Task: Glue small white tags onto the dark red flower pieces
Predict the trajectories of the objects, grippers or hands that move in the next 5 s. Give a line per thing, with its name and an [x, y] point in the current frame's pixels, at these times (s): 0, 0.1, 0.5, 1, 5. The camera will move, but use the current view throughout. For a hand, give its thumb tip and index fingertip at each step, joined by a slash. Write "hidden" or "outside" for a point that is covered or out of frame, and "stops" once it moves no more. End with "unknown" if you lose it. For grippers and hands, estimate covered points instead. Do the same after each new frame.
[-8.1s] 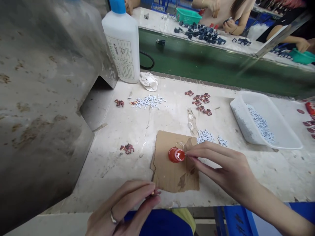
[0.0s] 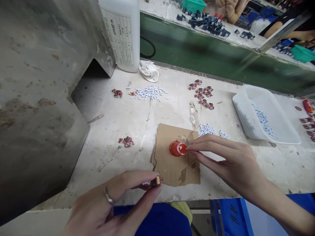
dark red flower piece: hidden [158, 179] [167, 176] [173, 180] hidden
small white tag: [187, 149] [187, 148] [189, 150] [180, 177] hidden
right hand: [196, 151]/[188, 152] [197, 151]/[190, 153] [199, 154]/[193, 155] [185, 178]/[185, 187] [206, 153]/[201, 153]

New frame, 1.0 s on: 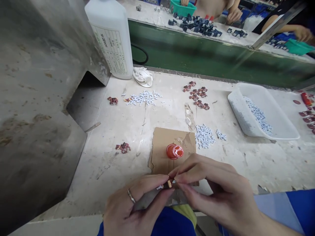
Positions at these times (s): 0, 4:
left hand: [166, 185]/[169, 181] [142, 174]/[152, 160]
right hand: [179, 182]/[177, 191] [201, 155]/[195, 156]

